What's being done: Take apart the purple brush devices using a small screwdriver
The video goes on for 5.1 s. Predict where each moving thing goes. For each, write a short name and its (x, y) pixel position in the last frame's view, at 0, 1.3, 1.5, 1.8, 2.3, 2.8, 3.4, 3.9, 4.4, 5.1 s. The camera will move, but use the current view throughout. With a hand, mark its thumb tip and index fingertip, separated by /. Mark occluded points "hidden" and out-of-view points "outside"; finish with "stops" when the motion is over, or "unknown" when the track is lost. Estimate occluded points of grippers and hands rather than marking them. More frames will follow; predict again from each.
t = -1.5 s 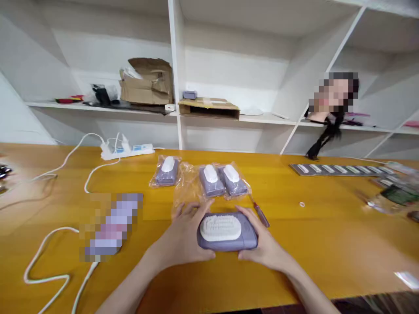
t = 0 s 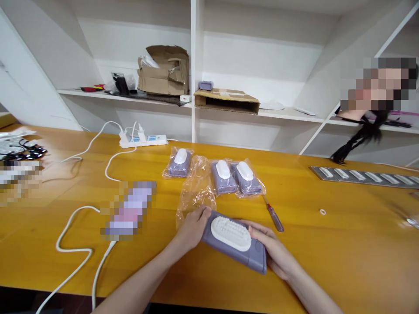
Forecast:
purple brush device: (234, 240) (256, 236) (256, 233) (253, 237) (254, 237) (255, 235) (256, 236) (253, 237) (250, 237) (242, 241)
empty clear plastic bag: (196, 188) (197, 182) (197, 163) (197, 163) (200, 156) (200, 156) (178, 156) (172, 162) stops
bagged purple brush device: (179, 162) (179, 162) (179, 162) (179, 162) (181, 162) (196, 164) stops
translucent pink cap: hidden (222, 216) (223, 213) (220, 219) (220, 217) (222, 215) (223, 216) (221, 217) (218, 220) (213, 219)
left hand: (209, 208)/(214, 214) (188, 196)/(196, 182) (191, 184)/(200, 170) (206, 186)/(207, 169) (189, 170)/(179, 159) (197, 172)/(199, 165) (178, 167)/(173, 163) (174, 160)/(168, 156) (180, 162)/(174, 158) (216, 203)/(215, 218)
right hand: (247, 227)/(237, 221) (270, 224)/(261, 219) (270, 224)/(262, 218) (268, 226)/(258, 220) (268, 225)/(259, 219) (270, 225)/(261, 218) (272, 225)/(263, 218) (269, 226)/(259, 217) (265, 226)/(255, 219) (257, 229)/(247, 222)

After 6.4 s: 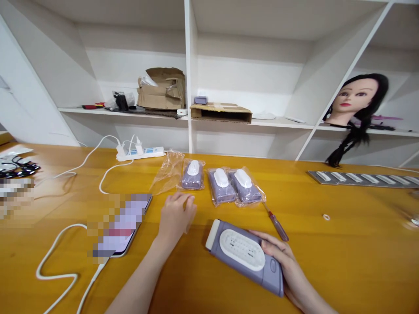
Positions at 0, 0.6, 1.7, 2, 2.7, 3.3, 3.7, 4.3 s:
purple brush device: (245, 256) (246, 257) (242, 254) (243, 255) (229, 238) (216, 277) stops
white roller: (212, 234) hidden hidden (212, 233) (217, 201) hidden hidden hidden
left hand: (191, 199)/(194, 199) (215, 218)/(214, 237) (216, 211)/(219, 231) (210, 217)/(213, 229) (212, 210)/(222, 213) (234, 231)/(241, 241) (231, 233)/(227, 244) (234, 235)/(234, 246)
right hand: (261, 240)/(250, 232) (260, 242)/(251, 234) (259, 244)/(251, 235) (258, 243)/(250, 235) (255, 237)/(243, 230) (231, 229)/(231, 238) (231, 229)/(232, 236) (231, 233)/(230, 241)

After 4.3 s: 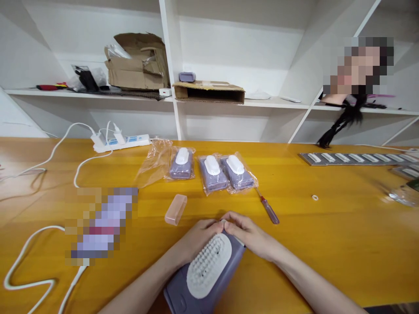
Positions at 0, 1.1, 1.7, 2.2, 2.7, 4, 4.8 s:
purple brush device: (206, 270) hidden (203, 234) (202, 236) (204, 243) (211, 237) (212, 238)
white roller: hidden (231, 211) (226, 219) (225, 225) (226, 212) hidden hidden
right hand: (222, 223)/(221, 229) (226, 210)/(223, 211) (225, 223)/(223, 205) (226, 233)/(220, 206) (226, 213)/(219, 204) (212, 258)/(223, 198) (209, 270)/(217, 198)

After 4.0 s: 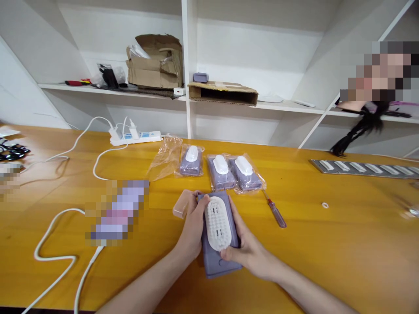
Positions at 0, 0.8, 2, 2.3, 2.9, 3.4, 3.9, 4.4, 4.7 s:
purple brush device: (219, 233) (220, 234) (234, 222) (229, 223) (227, 233) (218, 231) (221, 214) (204, 207) (203, 205)
small red-handled screwdriver: (274, 210) (274, 210) (274, 210) (274, 210) (273, 205) (252, 229) (252, 221) (245, 223) (243, 231)
left hand: (208, 196)/(204, 201) (211, 195)/(210, 201) (216, 206)/(217, 207) (212, 200)/(212, 205) (214, 206)/(211, 213) (202, 200)/(205, 206) (198, 188)/(188, 171) (198, 188)/(205, 184) (196, 186)/(203, 185)
right hand: (221, 252)/(231, 197) (217, 262)/(225, 196) (247, 232)/(234, 200) (246, 232)/(232, 198) (274, 208)/(274, 209) (238, 233)/(242, 223) (236, 228)/(234, 223) (239, 228)/(237, 224) (247, 241)/(235, 220)

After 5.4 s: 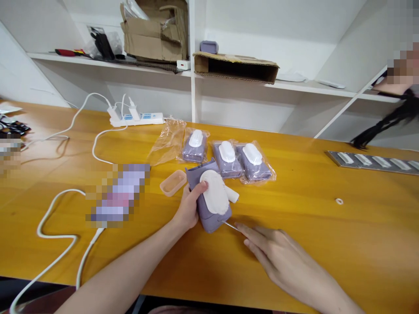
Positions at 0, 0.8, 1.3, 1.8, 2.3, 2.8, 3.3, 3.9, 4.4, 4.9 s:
purple brush device: (210, 195) (212, 195) (215, 197) (209, 194) (212, 194) (215, 190) (214, 183) stops
small red-handled screwdriver: (240, 231) (231, 219) (228, 221) (226, 222) (266, 208) (247, 210) (257, 207) (252, 216) (251, 217) (245, 217)
left hand: (207, 180)/(209, 175) (212, 187)/(216, 182) (215, 191)/(217, 185) (203, 179)/(214, 181) (196, 175)/(212, 177) (192, 171)/(214, 175) (226, 204)/(211, 179) (225, 204)/(210, 178) (223, 203)/(212, 177) (223, 205)/(212, 174)
right hand: (248, 240)/(231, 227) (238, 216)/(240, 230) (237, 219)/(236, 228) (232, 225)/(232, 235) (269, 215)/(259, 214) (230, 213)/(231, 201) (250, 211)/(250, 198) (260, 221)/(250, 214) (258, 223)/(249, 217) (252, 221)/(244, 217)

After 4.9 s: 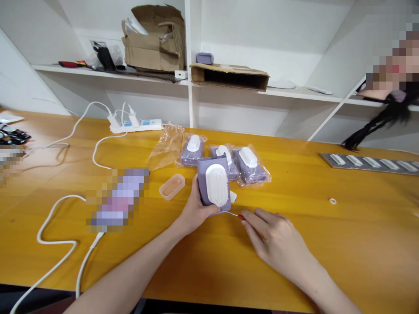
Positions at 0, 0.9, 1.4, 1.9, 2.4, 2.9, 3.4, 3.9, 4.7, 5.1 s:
small red-handled screwdriver: (242, 217) hidden hidden hidden (230, 219) (233, 212) (231, 215) (230, 218) (252, 208) (250, 211)
left hand: (220, 207)/(209, 177) (224, 206)/(211, 177) (224, 205)/(210, 178) (223, 206)/(208, 176) (220, 203)/(205, 176) (224, 207)/(209, 179) (227, 206)/(215, 182) (221, 199)/(209, 183) (216, 204)/(207, 180) (213, 198)/(207, 175)
right hand: (248, 221)/(241, 217) (235, 215)/(232, 224) (237, 218)/(233, 223) (239, 223)/(234, 226) (243, 230)/(237, 220) (247, 222)/(239, 225) (237, 212)/(233, 218) (246, 230)/(237, 224) (259, 213)/(245, 208) (253, 214)/(247, 205)

